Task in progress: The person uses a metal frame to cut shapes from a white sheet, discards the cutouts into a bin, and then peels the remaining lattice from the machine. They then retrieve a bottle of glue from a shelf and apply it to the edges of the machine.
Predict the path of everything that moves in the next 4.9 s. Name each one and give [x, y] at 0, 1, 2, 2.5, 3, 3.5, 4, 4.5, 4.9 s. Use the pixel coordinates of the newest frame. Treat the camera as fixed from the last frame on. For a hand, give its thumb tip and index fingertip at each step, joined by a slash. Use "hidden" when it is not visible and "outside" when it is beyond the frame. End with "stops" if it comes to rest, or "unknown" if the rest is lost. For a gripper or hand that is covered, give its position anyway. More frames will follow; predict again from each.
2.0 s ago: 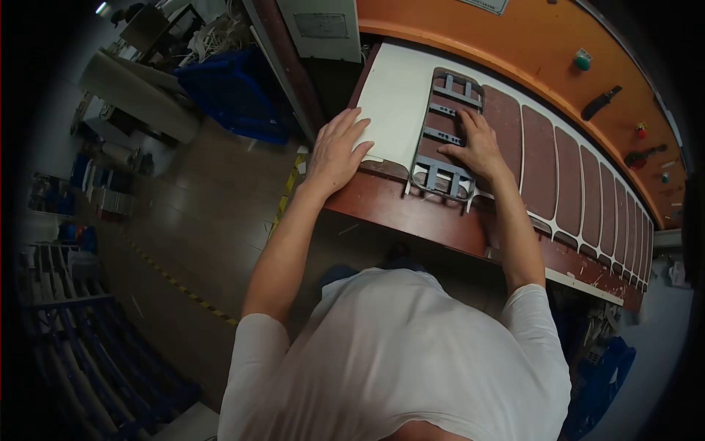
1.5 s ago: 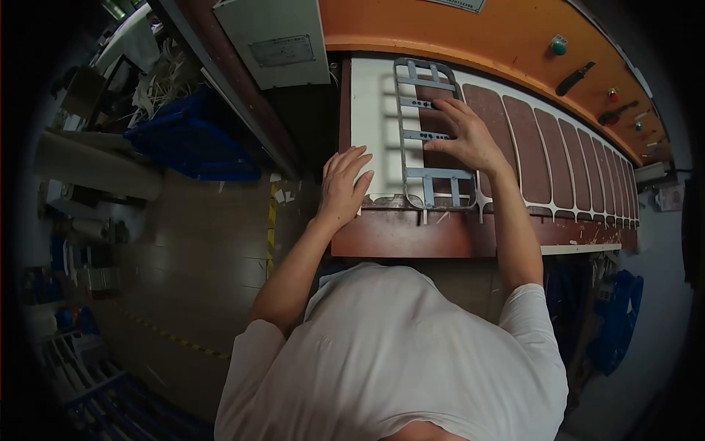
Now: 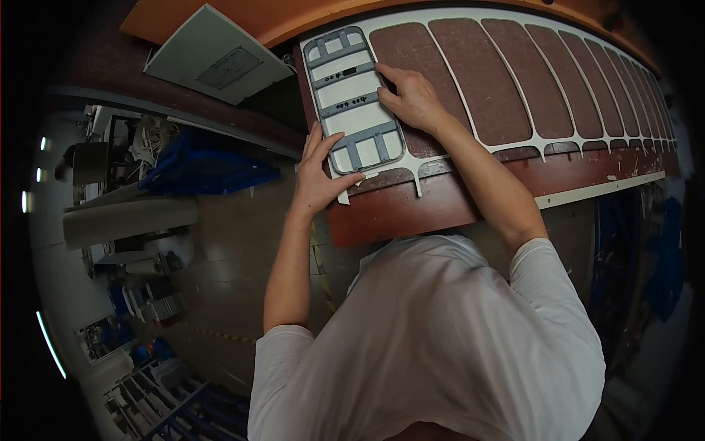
metal cutting die frame: [351, 99] [356, 94] [341, 104] [350, 99] [350, 113] [372, 166] stops
red-brown sliding press table: [518, 160] [518, 160] [532, 160] [536, 164] [538, 183] [555, 192] [557, 196] [570, 193] [607, 182]
left hand: [358, 177]/[340, 134] [357, 180]/[343, 134] [358, 177]/[334, 140] [361, 177]/[339, 137] [360, 179]/[324, 134] [530, 249]/[532, 223] [537, 243]/[537, 220] [538, 231]/[542, 214] [541, 221]/[546, 205]
right hand: [382, 89]/[379, 65] [387, 89]/[383, 67] [547, 176]/[546, 170] [553, 182]/[548, 176] [549, 185]/[543, 181] [543, 203]/[544, 199] [547, 225]/[553, 213] [552, 232]/[559, 215] [646, 208]/[646, 198]

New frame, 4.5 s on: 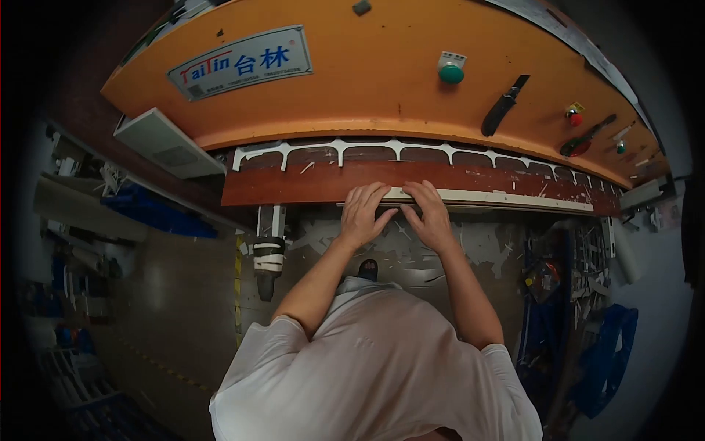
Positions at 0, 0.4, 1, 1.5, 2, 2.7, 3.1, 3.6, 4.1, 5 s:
metal cutting die frame: [259, 149] [259, 149] [259, 149] [259, 149] [259, 149] [260, 135] [268, 138] [275, 120] [272, 123] [308, 110]
white rounded cutout piece: hidden hidden hidden hidden hidden hidden hidden [282, 129] [275, 123] [259, 147]
red-brown sliding press table: [424, 176] [469, 178] [452, 172] [443, 163] [439, 207] [450, 231] stops
left hand: [392, 211]/[387, 187] [398, 205]/[395, 184] [404, 191]/[395, 179] [412, 188]/[396, 186] [417, 254]/[401, 235] [243, 188]/[241, 173] [242, 192]/[241, 179] [240, 187]/[241, 180] [262, 125]/[279, 134] [241, 158]/[252, 155]
right hand: [405, 207]/[407, 188] [535, 187]/[535, 181] [608, 149]/[614, 144] [517, 188]/[513, 186] [525, 222]/[521, 224] [251, 161]/[263, 150] [247, 166]/[258, 163] [280, 122]/[283, 132] [278, 124]/[281, 135] [309, 125]/[306, 137]

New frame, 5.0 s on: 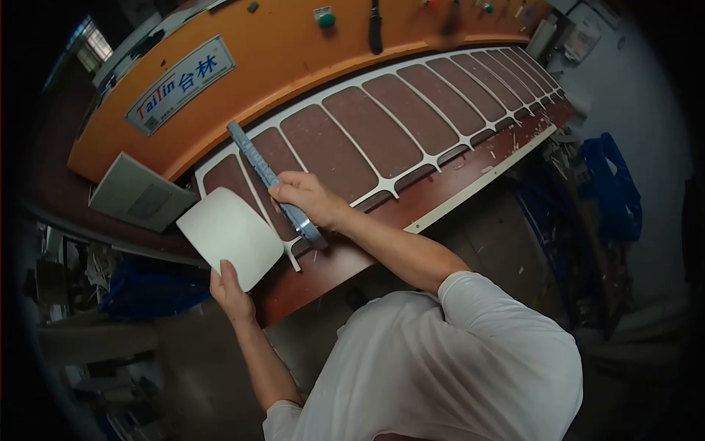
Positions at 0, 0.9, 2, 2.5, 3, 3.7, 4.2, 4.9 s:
metal cutting die frame: [274, 185] [541, 316] [589, 272] [612, 220] [586, 195] [598, 189] hidden hidden
large white sheet with lattice edge: [402, 121] [402, 121] [402, 121] [402, 121] [402, 121] [402, 121] [402, 121] [529, 72]
white rounded cutout piece: [230, 236] [558, 206] [636, 163] [632, 185] hidden hidden hidden hidden
left hand: [222, 261]/[226, 245] [560, 222]/[554, 222] [638, 170]/[636, 168] [625, 180]/[626, 173] [567, 218]/[559, 214] [583, 164]/[580, 159] [550, 106]/[546, 99] [550, 86]/[547, 80]
right hand: [274, 190]/[277, 203] [535, 312]/[534, 317] [582, 272]/[577, 276] [603, 229]/[602, 232] [583, 214]/[582, 212] [584, 173]/[581, 173] [570, 91]/[570, 93] [562, 87]/[564, 93]

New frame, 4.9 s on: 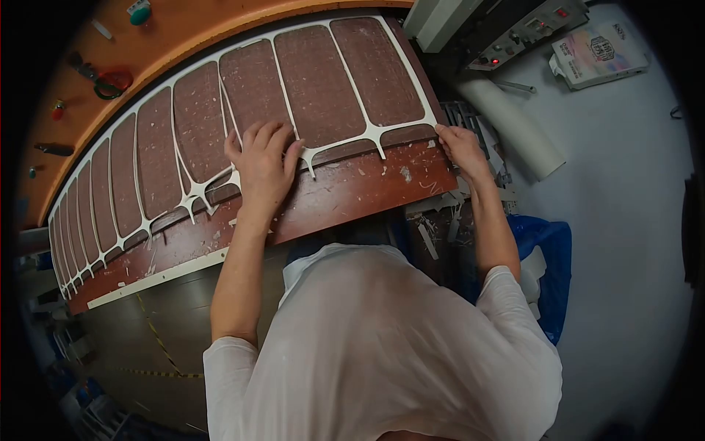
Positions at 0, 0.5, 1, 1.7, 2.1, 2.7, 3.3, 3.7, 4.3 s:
large white sheet with lattice edge: [178, 143] [176, 135] [201, 115] [181, 133] [179, 135] [182, 132] [182, 134] [178, 148] [175, 151]
left hand: [297, 144]/[287, 129] [403, 134]/[400, 115] [403, 125]/[394, 120] [394, 108]/[389, 112] [391, 106]/[388, 111] [389, 103]/[386, 111] [402, 124]/[390, 123] stops
right hand: [438, 127]/[440, 144] [438, 125]/[442, 141] [438, 124]/[442, 141] [436, 120]/[445, 134] [440, 122]/[445, 131] [438, 87]/[450, 103] [453, 67]/[450, 86] [397, 70]/[417, 72] [404, 65]/[412, 70]

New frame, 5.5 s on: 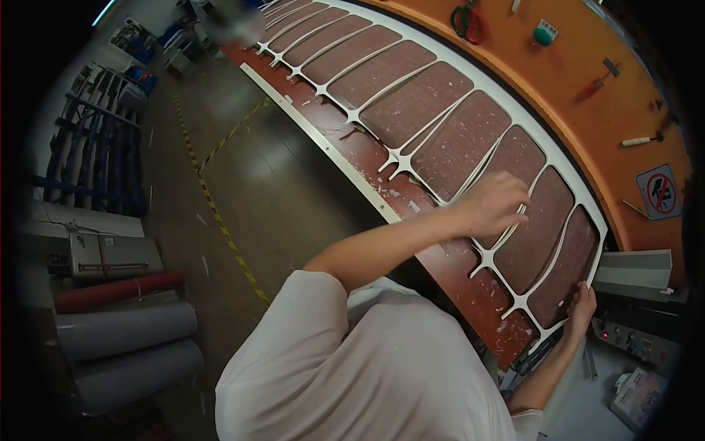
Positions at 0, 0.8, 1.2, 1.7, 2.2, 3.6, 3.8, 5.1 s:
large white sheet with lattice edge: [432, 123] [404, 74] [361, 61] [363, 66] [312, 40] [260, 9] [253, 6] [239, 9]
left hand: [522, 221]/[523, 203] [348, 103]/[352, 88] [295, 46]/[288, 40] [296, 36]/[292, 39] [289, 41]/[290, 43] [232, 27]/[232, 38] stops
right hand: [584, 282]/[579, 286] [560, 282]/[556, 288] [529, 295]/[526, 302] [544, 278]/[541, 284] [505, 136]/[518, 139] [245, 39]/[253, 36] [248, 35]/[256, 34] outside/[268, 2]

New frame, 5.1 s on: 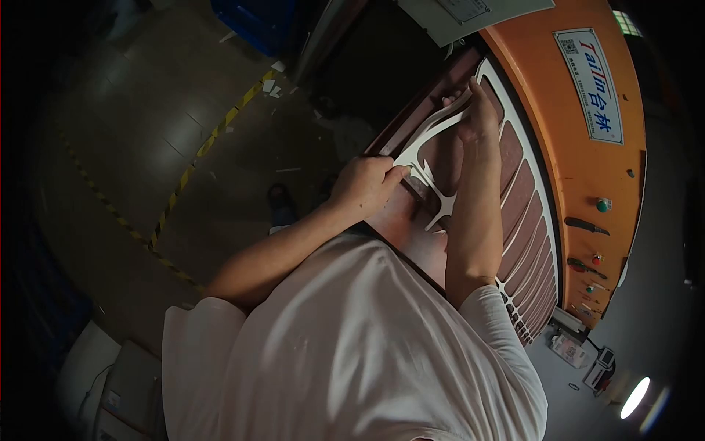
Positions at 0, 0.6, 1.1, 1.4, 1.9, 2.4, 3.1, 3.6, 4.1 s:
large white sheet with lattice edge: [520, 220] [530, 215] [538, 242] [540, 268] [542, 272] [536, 274] [516, 299] [521, 316] [526, 322]
left hand: [406, 169]/[386, 184] [405, 181]/[394, 181] [483, 100]/[464, 103] [497, 107]/[477, 108] [480, 103]/[470, 109] [480, 96]/[464, 93] [374, 148]/[354, 150] [469, 233]/[458, 209] [520, 315]/[522, 300]
right hand: [472, 79]/[462, 85] [507, 110]/[502, 118] [488, 107]/[479, 109] [478, 108]/[464, 106] [547, 283]/[547, 290] [545, 294]/[542, 294] [506, 339]/[502, 340] stops

